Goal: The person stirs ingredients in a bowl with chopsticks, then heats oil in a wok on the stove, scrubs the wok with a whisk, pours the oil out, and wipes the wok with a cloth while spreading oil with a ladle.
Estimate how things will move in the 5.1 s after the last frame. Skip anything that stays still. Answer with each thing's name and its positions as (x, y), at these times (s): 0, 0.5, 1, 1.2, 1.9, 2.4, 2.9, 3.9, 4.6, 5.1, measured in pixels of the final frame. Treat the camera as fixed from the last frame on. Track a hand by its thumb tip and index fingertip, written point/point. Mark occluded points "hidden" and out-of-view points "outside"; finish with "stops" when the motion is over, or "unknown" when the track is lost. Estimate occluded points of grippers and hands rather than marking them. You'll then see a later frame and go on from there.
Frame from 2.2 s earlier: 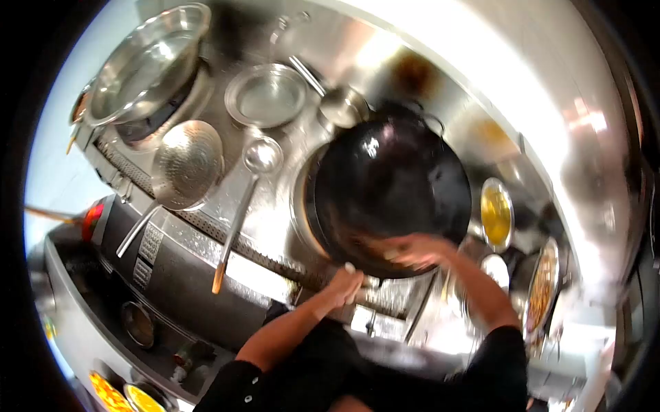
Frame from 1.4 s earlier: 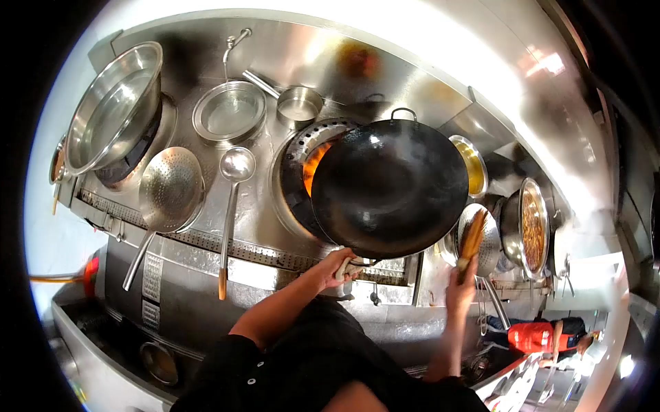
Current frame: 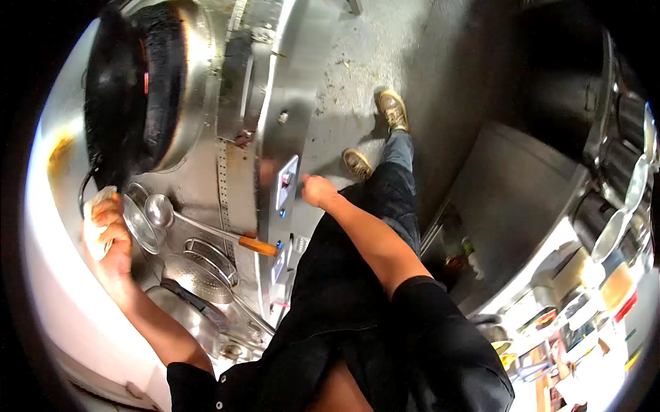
black wok: (113, 98) (98, 112) (95, 117) (94, 118) (92, 113) (81, 161) (92, 152) (93, 103) stops
steel ladle with wooden handle: (201, 226) (201, 226) (201, 226) (201, 226) (201, 226) (201, 226) (201, 226) (201, 226) (177, 201) (148, 203)
off-white cloth: (99, 221) (104, 208) (110, 200) (112, 201) (110, 225) (129, 236) (139, 135) (145, 93) (205, 322) (192, 256)
left hand: (89, 211)/(110, 193) (100, 207)/(116, 191) (103, 203)/(121, 187) (103, 202)/(116, 188) (98, 211)/(105, 199) (115, 229)/(115, 224) (131, 137)/(141, 144) (125, 109)/(140, 90) (188, 323)/(184, 292) (178, 266)/(179, 240)
right hand: (306, 189)/(307, 181) (294, 196)/(291, 184) (303, 191)/(299, 179) (296, 190)/(293, 175) (352, 169)/(355, 154) (461, 158)/(456, 158) outside outside (160, 263)/(172, 264) (112, 237)/(115, 219)

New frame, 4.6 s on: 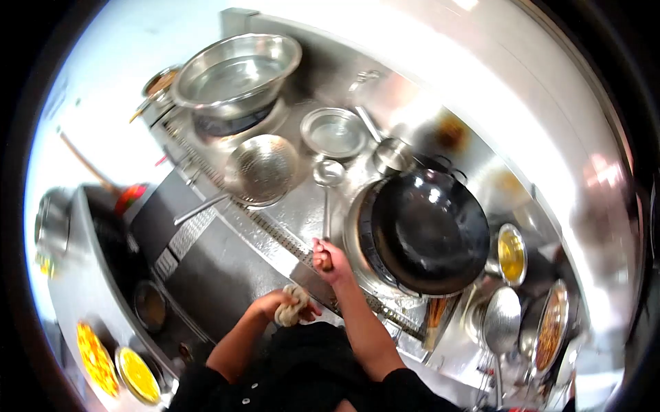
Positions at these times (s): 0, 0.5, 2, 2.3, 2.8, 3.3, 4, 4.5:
steel ladle with wooden handle: (327, 211) (346, 207) (527, 284) (520, 289) (434, 270) (496, 280) (519, 295) (429, 281)
off-white cloth: (292, 306) (315, 295) (392, 290) (402, 287) (394, 280) (394, 290) (318, 327) (302, 326)
left hand: (296, 296)/(311, 303) (314, 281)/(324, 285) (399, 278)/(398, 280) (412, 285)/(409, 286) (405, 283)/(395, 285) (403, 282)/(397, 285) (315, 311)/(320, 312) (296, 312)/(303, 313)
right hand: (317, 245)/(310, 249) (360, 283)/(363, 285) (536, 307)/(536, 311) (529, 330)/(525, 321) (445, 311)/(442, 307) (494, 330)/(495, 320) (528, 337)/(523, 327) (445, 322)/(443, 320)

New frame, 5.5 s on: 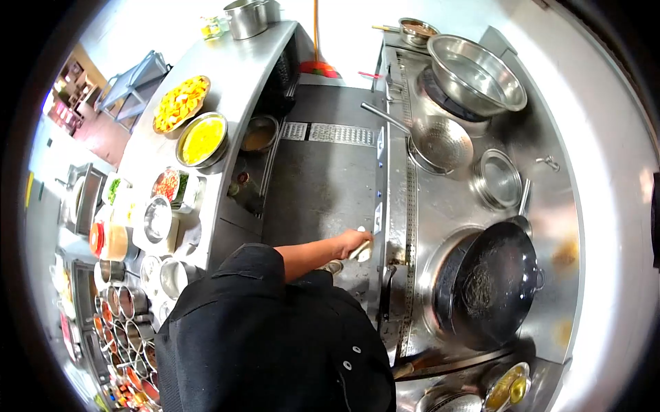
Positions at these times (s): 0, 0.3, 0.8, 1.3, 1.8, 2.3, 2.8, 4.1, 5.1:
steel ladle with wooden handle: (516, 392) (490, 372) (475, 341) (478, 338) (475, 325) (468, 324) (477, 306) (489, 313) (485, 322)
off-white cloth: (362, 246) (365, 249) (357, 256) (384, 256) (390, 256) (376, 244) (388, 258) (398, 281) (391, 278)
left hand: (373, 238)/(371, 245) (380, 242)/(378, 247) (180, 256)/(310, 368) unknown
right hand: (464, 408)/(479, 397) (453, 383)/(451, 368) (437, 366)/(445, 361) (439, 355)/(446, 350) (451, 335)/(448, 335) (443, 344)/(445, 342) (455, 338)/(454, 335) (459, 333)/(466, 329) (449, 338)/(455, 335)

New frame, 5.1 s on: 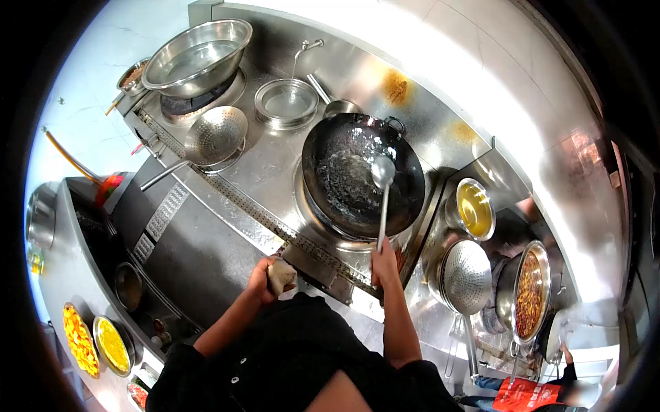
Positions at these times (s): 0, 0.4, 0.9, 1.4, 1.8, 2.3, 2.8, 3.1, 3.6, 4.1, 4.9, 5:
black wok: (363, 175) (363, 175) (363, 175) (363, 175) (363, 175) (363, 175) (365, 177) (365, 175) (378, 188) (452, 185) (522, 158) (524, 154)
steel ladle with wooden handle: (384, 209) (392, 203) (356, 208) (421, 234) (394, 222) (377, 209) (385, 232) (387, 247) (426, 235) (505, 203) (544, 189) (544, 184)
off-white cloth: (280, 275) (279, 275) (271, 280) (272, 280) (281, 277) (283, 280) (332, 237) (337, 237) (343, 249) (442, 244) (540, 202) (541, 196)
left hand: (273, 259)/(282, 258) (273, 258)/(282, 260) (264, 263)/(270, 261) (267, 263)/(273, 262) (274, 259)/(283, 259) (276, 263)/(286, 264) (333, 217)/(335, 225) (341, 223)/(344, 226) (351, 232)/(350, 236) (451, 227)/(450, 232) (548, 195)/(543, 194) (548, 195)/(540, 189)
right hand: (375, 251)/(377, 242) (381, 243)/(384, 232) (377, 241)/(372, 237) (441, 276)/(438, 258) (386, 260)/(390, 248) (374, 235)/(372, 235) (366, 299)/(383, 282) (360, 312)/(379, 297) (419, 308)/(432, 285) (500, 240)/(498, 223) (523, 221)/(528, 207) (518, 218)/(525, 206)

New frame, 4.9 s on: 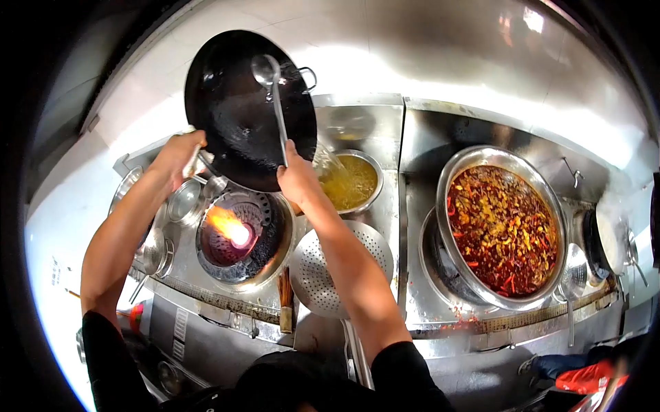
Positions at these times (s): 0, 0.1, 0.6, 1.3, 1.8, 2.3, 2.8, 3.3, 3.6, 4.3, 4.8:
black wok: (251, 110) (256, 103) (270, 89) (267, 86) (290, 79) (306, 77) (309, 78) (312, 80) (282, 88) (188, 287) (191, 297)
steel ladle with wooden handle: (277, 108) (284, 101) (293, 111) (284, 107) (305, 105) (317, 105) (322, 105) (318, 107) (297, 113) (180, 261) (114, 312)
off-white cloth: (194, 158) (201, 147) (204, 144) (199, 143) (216, 133) (228, 127) (230, 127) (231, 127) (203, 139) (168, 346) (180, 359)
left hand: (205, 137)/(205, 142) (210, 134)/(210, 138) (212, 154)/(198, 151) (205, 154)/(192, 150) (222, 145)/(207, 140) (233, 141)/(217, 133) unknown
right hand: (283, 167)/(294, 142) (285, 168)/(296, 143) (275, 179)/(296, 152) (268, 180)/(288, 148) (282, 176)/(305, 145) (291, 175)/(314, 144) (295, 173)/(320, 143) (291, 173)/(315, 144) (282, 181)/(300, 148) (198, 306)/(195, 273) (124, 337)/(126, 327)

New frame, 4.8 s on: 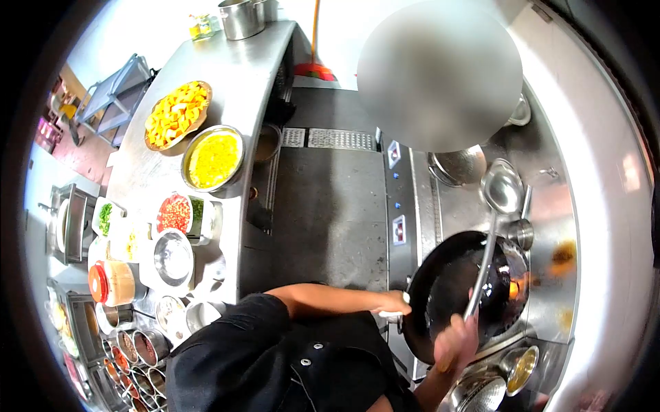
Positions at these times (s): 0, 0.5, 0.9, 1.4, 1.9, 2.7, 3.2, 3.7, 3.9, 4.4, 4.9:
steel ladle with wooden handle: (488, 252) (305, 144) (272, 136) (272, 143) (273, 139) (348, 120) (463, 319) (460, 356) (443, 350) (445, 352) (439, 339)
off-white cloth: (395, 308) (274, 216) (252, 215) (255, 210) (258, 207) (293, 199) (355, 287) (396, 306) (391, 307) (392, 311) (396, 308)
left hand: (410, 310)/(401, 310) (284, 211)/(278, 217) (263, 213)/(252, 218) (265, 206)/(256, 213) (267, 205)/(260, 210) (297, 196)/(299, 193) (368, 277)/(367, 285) (413, 307)/(409, 310) (404, 310)/(402, 311) stops
right hand: (471, 312)/(472, 290) (307, 160)/(308, 159) (277, 153)/(279, 146) (275, 152)/(274, 148) (276, 147)/(274, 146) (339, 149)/(340, 142) (420, 357)/(437, 346) (401, 384)/(423, 382) (385, 376)/(405, 375) (398, 378)/(417, 376) (405, 357)/(415, 352)

